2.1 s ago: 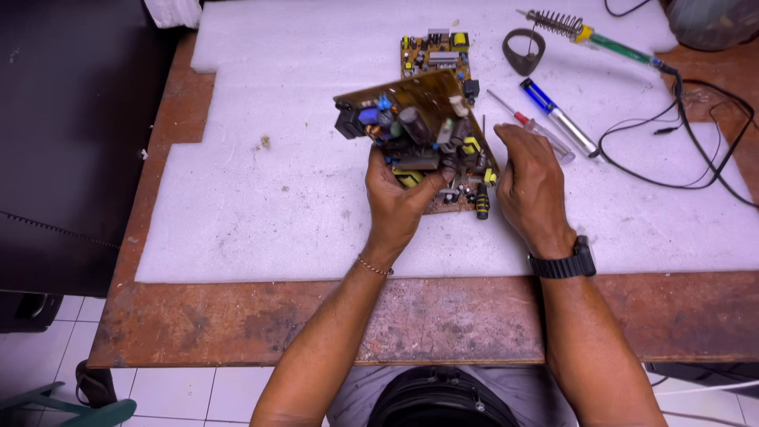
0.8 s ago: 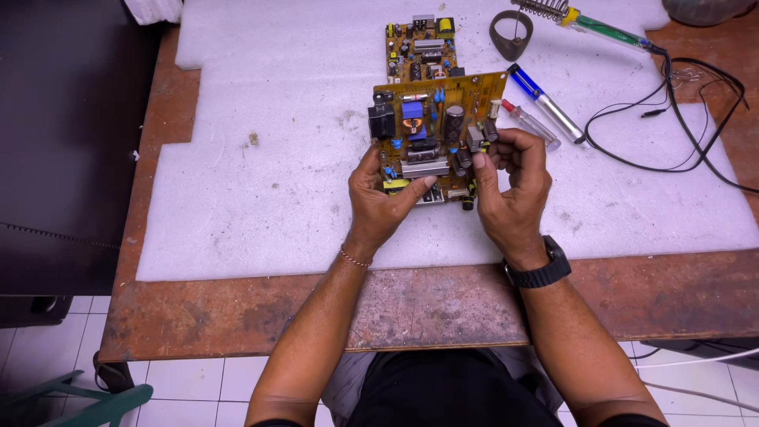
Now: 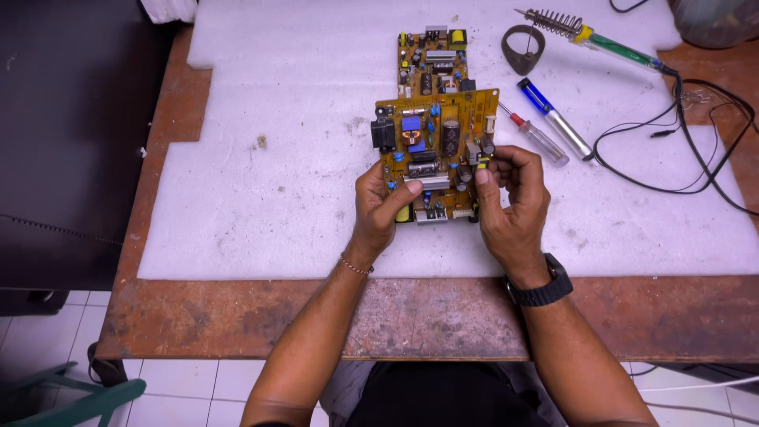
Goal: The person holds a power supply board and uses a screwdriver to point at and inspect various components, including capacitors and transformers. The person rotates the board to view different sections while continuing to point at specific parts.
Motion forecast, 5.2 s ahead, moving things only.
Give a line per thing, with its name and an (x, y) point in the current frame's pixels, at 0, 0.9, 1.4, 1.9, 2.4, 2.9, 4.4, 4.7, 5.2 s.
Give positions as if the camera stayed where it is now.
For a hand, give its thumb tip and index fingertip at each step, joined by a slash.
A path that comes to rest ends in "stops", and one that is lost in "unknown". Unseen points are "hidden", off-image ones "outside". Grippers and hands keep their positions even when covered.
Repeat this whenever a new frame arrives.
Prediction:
left hand: (421, 181)/(414, 169) (391, 162)/(408, 160) (404, 168)/(412, 157) (399, 162)/(412, 158) (384, 159)/(403, 169) (401, 153)/(413, 168) (394, 159)/(407, 170) stops
right hand: (485, 165)/(499, 145) (504, 156)/(486, 138) (495, 154)/(471, 136) (468, 164)/(466, 137) (456, 173)/(467, 141) (455, 173)/(466, 152) (452, 172)/(461, 152) (452, 173)/(461, 153) (444, 177)/(454, 157)

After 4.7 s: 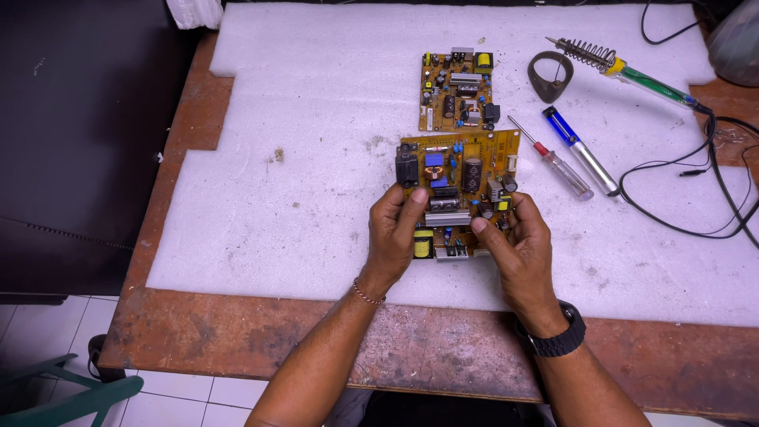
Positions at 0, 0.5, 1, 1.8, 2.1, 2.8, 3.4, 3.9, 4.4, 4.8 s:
large yellow-brown power supply board: (457, 193) (450, 195) (458, 193) (440, 205) (438, 209) (438, 203) (470, 180) (458, 182) (482, 194) (485, 196)
left hand: (418, 194)/(424, 209) (414, 192)/(423, 208) (425, 190)/(427, 184) (421, 190)/(415, 177) (417, 192)/(413, 181) (414, 199)/(365, 152) (450, 213)/(462, 200) (425, 193)/(441, 198) (447, 207)/(465, 211) (454, 208)/(469, 214)
right hand: (478, 216)/(487, 194) (469, 219)/(480, 198) (476, 215)/(487, 197) (458, 233)/(471, 212) (455, 235)/(469, 213) (464, 232)/(475, 210) (507, 208)/(501, 180) (516, 211)/(489, 188) (504, 203)/(494, 180) (503, 203)/(500, 188)

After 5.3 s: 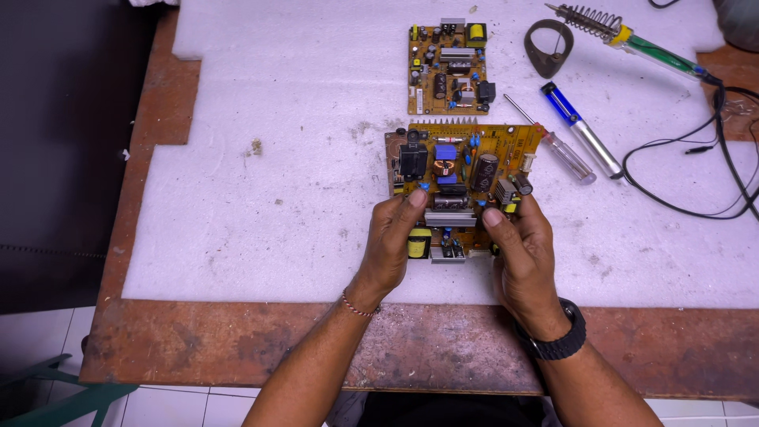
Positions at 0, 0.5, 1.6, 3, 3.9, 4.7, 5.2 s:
left hand: (420, 194)/(420, 224) (411, 186)/(422, 217) (447, 217)/(438, 189) (428, 252)/(437, 177) (418, 229)/(434, 174) (418, 216)/(439, 188) (420, 224)/(437, 180)
right hand: (489, 209)/(485, 168) (490, 228)/(482, 160) (477, 223)/(473, 169) (452, 230)/(498, 177) (459, 223)/(489, 176) (456, 225)/(490, 176) (462, 224)/(492, 176)

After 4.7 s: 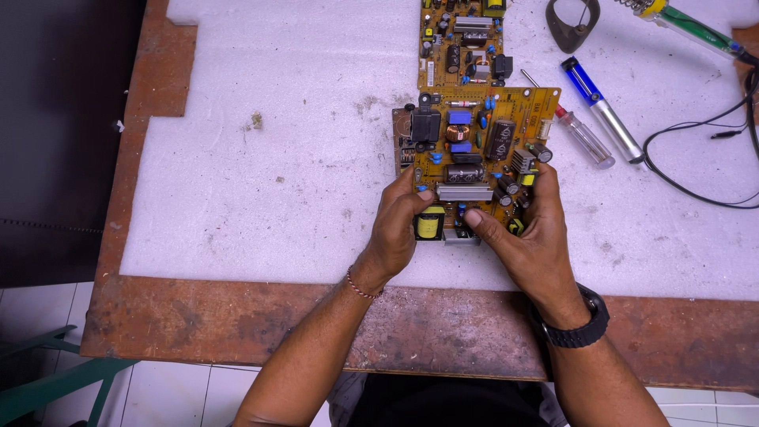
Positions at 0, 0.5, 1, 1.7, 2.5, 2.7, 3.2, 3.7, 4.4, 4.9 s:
large yellow-brown power supply board: (479, 163) (479, 163) (479, 162) (481, 162) (481, 163) (483, 163) (489, 161) (508, 152) (470, 166) (469, 165)
left hand: (426, 197)/(449, 168) (428, 206)/(448, 159) (422, 203)/(434, 155) (411, 202)/(408, 149) (424, 211)/(417, 144) (419, 215)/(414, 149) (419, 209)/(417, 147) (424, 191)/(423, 155) (434, 178)/(435, 185) (429, 186)/(434, 185)
right hand: (468, 208)/(506, 156) (474, 207)/(507, 156) (472, 211)/(506, 160) (480, 201)/(513, 166) (487, 200)/(508, 159) (489, 200)/(510, 158) (497, 199)/(530, 161) (508, 193)/(546, 161) (493, 211)/(528, 198) (492, 209)/(524, 194)

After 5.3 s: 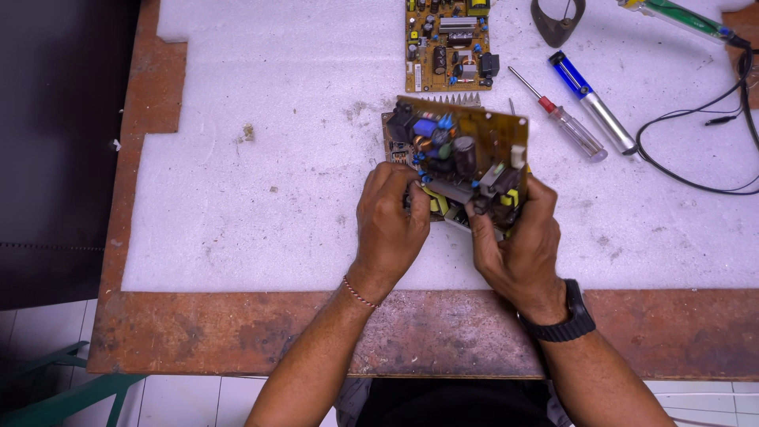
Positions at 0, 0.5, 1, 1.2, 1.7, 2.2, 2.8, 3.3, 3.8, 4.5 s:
large yellow-brown power supply board: (460, 164) (470, 159) (477, 154) (476, 154) (471, 157) (451, 171) (444, 174) (463, 159) stops
left hand: (410, 184)/(420, 181) (420, 192)/(424, 185) (424, 189)/(435, 185) (423, 191)/(435, 186) (430, 190)/(425, 188) (420, 196)/(418, 194) (419, 199)/(415, 196) (414, 192)/(423, 186) (428, 189)/(429, 186) (426, 186)/(428, 187)
right hand: (483, 207)/(513, 187) (484, 196)/(518, 171) (487, 193)/(522, 165) (488, 191)/(523, 163) (485, 194)/(518, 166) (476, 207)/(504, 182) (475, 213)/(499, 190) (486, 196)/(514, 170) (490, 194)/(518, 168) (492, 199)/(517, 171)

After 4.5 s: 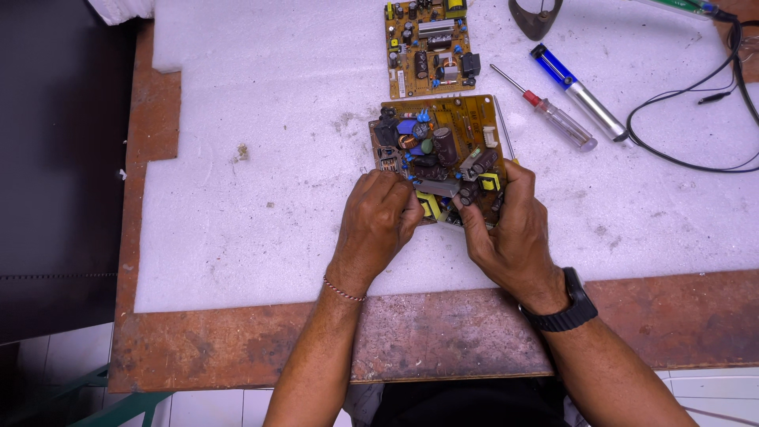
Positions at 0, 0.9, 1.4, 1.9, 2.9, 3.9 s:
large yellow-brown power supply board: (441, 161) (441, 160) (440, 164) (446, 153) (434, 160) (336, 134)
screwdriver with yellow and black handle: (511, 155) (511, 155) (511, 155) (511, 155) (511, 155) (439, 218)
left hand: (410, 191)/(413, 192) (409, 196)/(414, 195) (408, 196)/(408, 196) (403, 190)/(413, 187) (392, 179)/(417, 173) (370, 171)/(370, 137)
right hand: (475, 198)/(495, 169) (473, 197)/(495, 167) (467, 201)/(490, 174) (471, 194)/(495, 165) (478, 190)/(484, 124) (444, 219)/(424, 208)

